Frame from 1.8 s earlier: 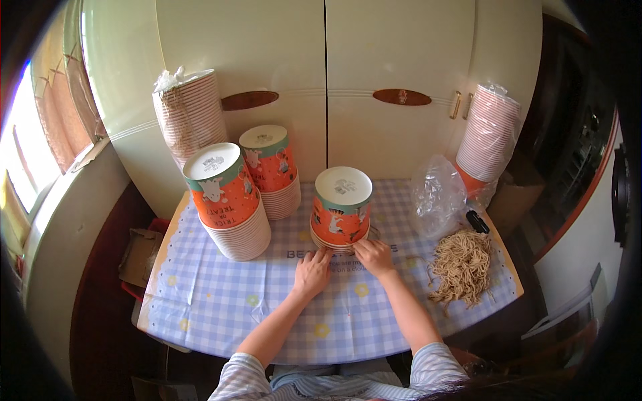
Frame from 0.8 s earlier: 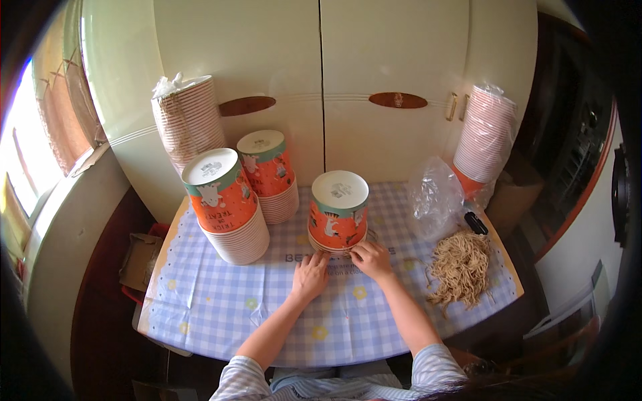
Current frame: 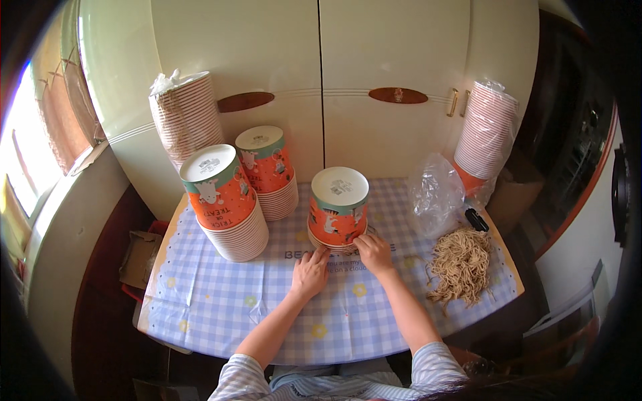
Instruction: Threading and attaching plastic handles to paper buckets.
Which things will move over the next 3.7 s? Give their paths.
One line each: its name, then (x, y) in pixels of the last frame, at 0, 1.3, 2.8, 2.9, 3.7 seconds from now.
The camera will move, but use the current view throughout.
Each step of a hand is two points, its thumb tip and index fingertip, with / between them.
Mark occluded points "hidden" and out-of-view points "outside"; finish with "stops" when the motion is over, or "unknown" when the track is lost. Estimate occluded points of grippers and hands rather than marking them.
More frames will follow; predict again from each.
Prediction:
short stack of orange paper buckets: (338, 210) (335, 206) (328, 182) stops
orange trick-or-treat paper bucket: (218, 187) (218, 187) (222, 187) (222, 186) (211, 168)
left hand: (324, 269)/(327, 250) (324, 266)/(323, 256) (219, 193)/(200, 177) (218, 192)/(200, 177) (204, 176)/(187, 165)
right hand: (360, 243)/(356, 240) (353, 240)/(354, 237) (343, 270)/(345, 265) stops

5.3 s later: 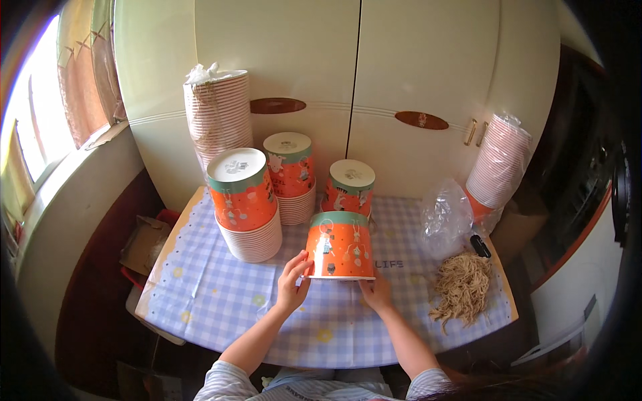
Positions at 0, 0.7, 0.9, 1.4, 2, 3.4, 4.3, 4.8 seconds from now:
orange trick-or-treat paper bucket: (340, 247) (335, 257) (336, 261) (338, 261) (317, 262) (333, 258) stops
piece of tan twine: hidden hidden hidden hidden hidden hidden (421, 274) (394, 265)
left hand: (307, 274)/(309, 261) (309, 273)/(301, 250) (304, 275)/(308, 254) (306, 275)/(306, 257) (329, 292)/(327, 277) (338, 300)/(337, 290) (335, 294)/(331, 287) (336, 294)/(332, 288)
right hand: (362, 275)/(366, 260) (355, 280)/(355, 276) (365, 278)/(377, 264) (370, 280)/(373, 274) (344, 294)/(352, 287) (343, 295)/(345, 290) (419, 275)/(420, 270) (394, 265)/(396, 264)

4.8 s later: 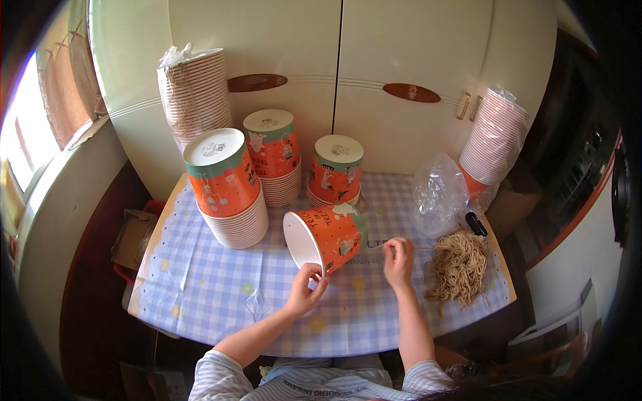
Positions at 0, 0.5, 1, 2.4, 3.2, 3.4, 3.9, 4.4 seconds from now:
orange trick-or-treat paper bucket: (324, 239) (324, 239) (325, 239) (327, 241) (324, 242) (321, 241) (296, 262) (297, 262)
piece of tan twine: (387, 246) (342, 278) (339, 275) (335, 278) (336, 279) (341, 271) (334, 248) (340, 251)
left hand: (328, 278)/(323, 272) (329, 279)/(326, 272) (329, 280)/(327, 272) (328, 280)/(330, 274) (321, 277)/(323, 276) (319, 272)/(322, 273) (328, 249)/(327, 248) (334, 256)/(329, 255)
right hand: (387, 246)/(389, 245) (344, 277)/(347, 276) (342, 277)/(344, 273) (339, 280)/(342, 275) (339, 277)/(349, 267) (348, 269)/(357, 257) (337, 253)/(337, 250) (340, 264)/(340, 250)

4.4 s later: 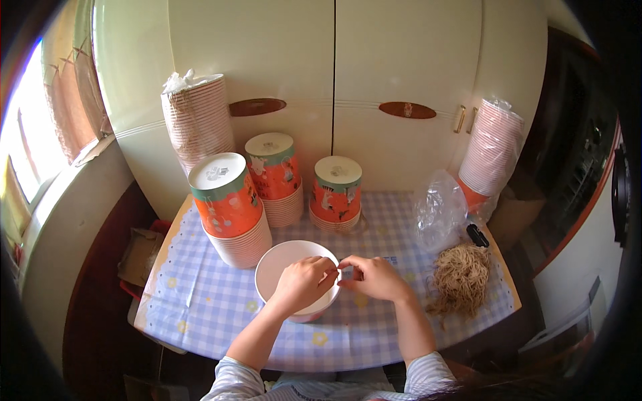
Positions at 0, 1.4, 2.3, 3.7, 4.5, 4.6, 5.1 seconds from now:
piece of tan twine: (339, 269) (340, 281) (356, 285) (353, 282) (345, 292) (346, 292) (344, 282)
left hand: (333, 274)/(329, 273) (319, 264)/(319, 264) (341, 277)/(340, 274) (345, 284)/(349, 284) (342, 287)/(344, 281) (342, 287)/(344, 281) (340, 283)/(341, 273)
right hand: (340, 281)/(340, 268) (357, 282)/(351, 267) (375, 274)/(369, 270) (358, 285)/(362, 282) (346, 313)/(345, 305) (350, 304)/(351, 293) (346, 285)/(347, 266)

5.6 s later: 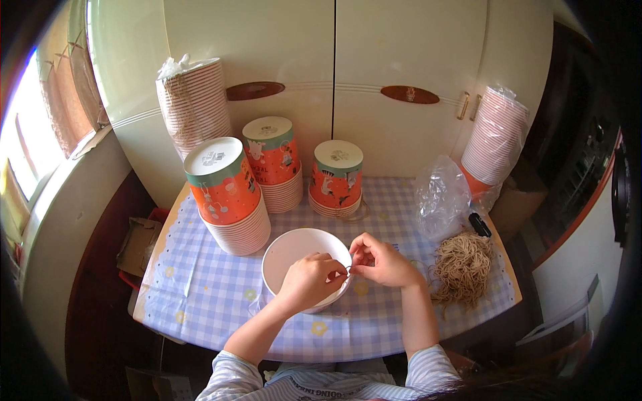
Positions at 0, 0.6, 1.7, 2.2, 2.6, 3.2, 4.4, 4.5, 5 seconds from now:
left hand: (341, 278)/(340, 271) (344, 279)/(343, 277) (343, 275)/(345, 268) (342, 274)/(342, 267) (342, 273)/(343, 268) (347, 276)/(347, 272) (344, 277)/(343, 272) (340, 274)/(340, 269) (334, 265)/(331, 261)
right hand: (350, 271)/(351, 254) (350, 272)/(352, 256) (352, 274)/(352, 258) (352, 272)/(353, 259) (356, 272)/(354, 262) (355, 284)/(352, 276) (357, 275)/(360, 269) stops

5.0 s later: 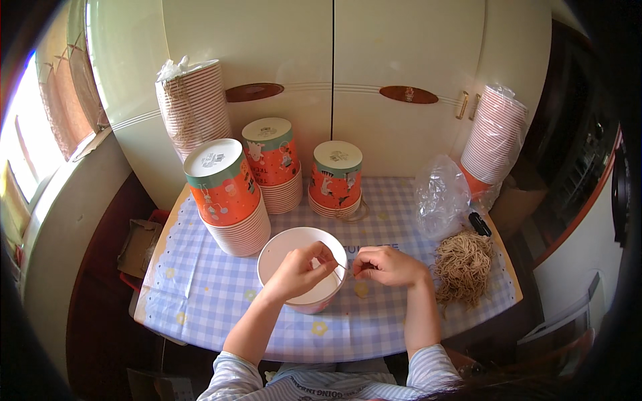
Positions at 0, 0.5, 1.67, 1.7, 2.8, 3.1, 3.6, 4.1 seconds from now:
piece of tan twine: (346, 269) (345, 267) (346, 325) (346, 327) (347, 333) stops
left hand: (335, 265)/(331, 262) (329, 261)/(325, 257) (322, 341)/(322, 337) (325, 344)/(325, 339) (341, 336)/(341, 337) (340, 337)/(344, 335) (346, 339)/(343, 337) (347, 335)/(343, 337)
right hand: (360, 276)/(357, 270) (361, 278)/(358, 273) (348, 337)/(346, 338) (347, 339)/(346, 339) (349, 349)/(345, 349) stops

